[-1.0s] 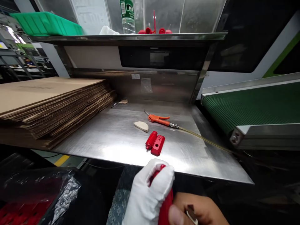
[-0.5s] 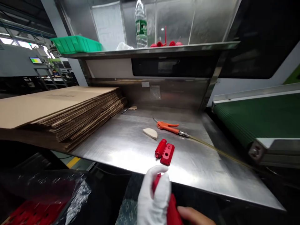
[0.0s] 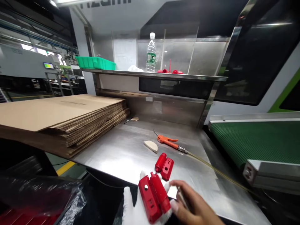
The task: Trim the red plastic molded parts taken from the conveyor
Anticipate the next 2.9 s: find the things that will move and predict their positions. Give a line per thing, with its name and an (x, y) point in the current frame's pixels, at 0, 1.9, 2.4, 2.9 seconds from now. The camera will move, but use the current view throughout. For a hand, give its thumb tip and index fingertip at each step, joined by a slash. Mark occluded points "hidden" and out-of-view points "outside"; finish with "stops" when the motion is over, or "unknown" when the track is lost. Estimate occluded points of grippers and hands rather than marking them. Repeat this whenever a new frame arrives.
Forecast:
red plastic molded part: (154, 196) hidden hidden (142, 196)
beige half-round pad: (151, 146) hidden hidden (178, 186)

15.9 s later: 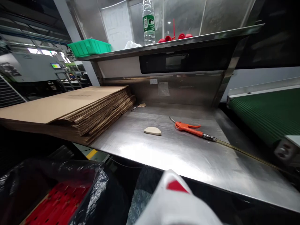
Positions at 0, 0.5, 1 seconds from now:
red plastic molded part: hidden (167, 183) (179, 172)
metal tweezers: hidden (188, 150) (201, 153)

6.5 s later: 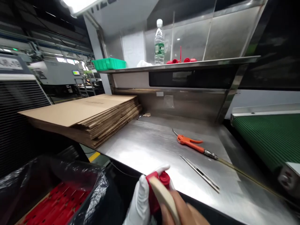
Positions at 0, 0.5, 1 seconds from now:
red plastic molded part: hidden (151, 174) (143, 180)
beige half-round pad: (164, 198) (158, 165) (167, 153)
right hand: (161, 183)/(161, 174) (162, 185)/(164, 171) (177, 151)/(179, 145)

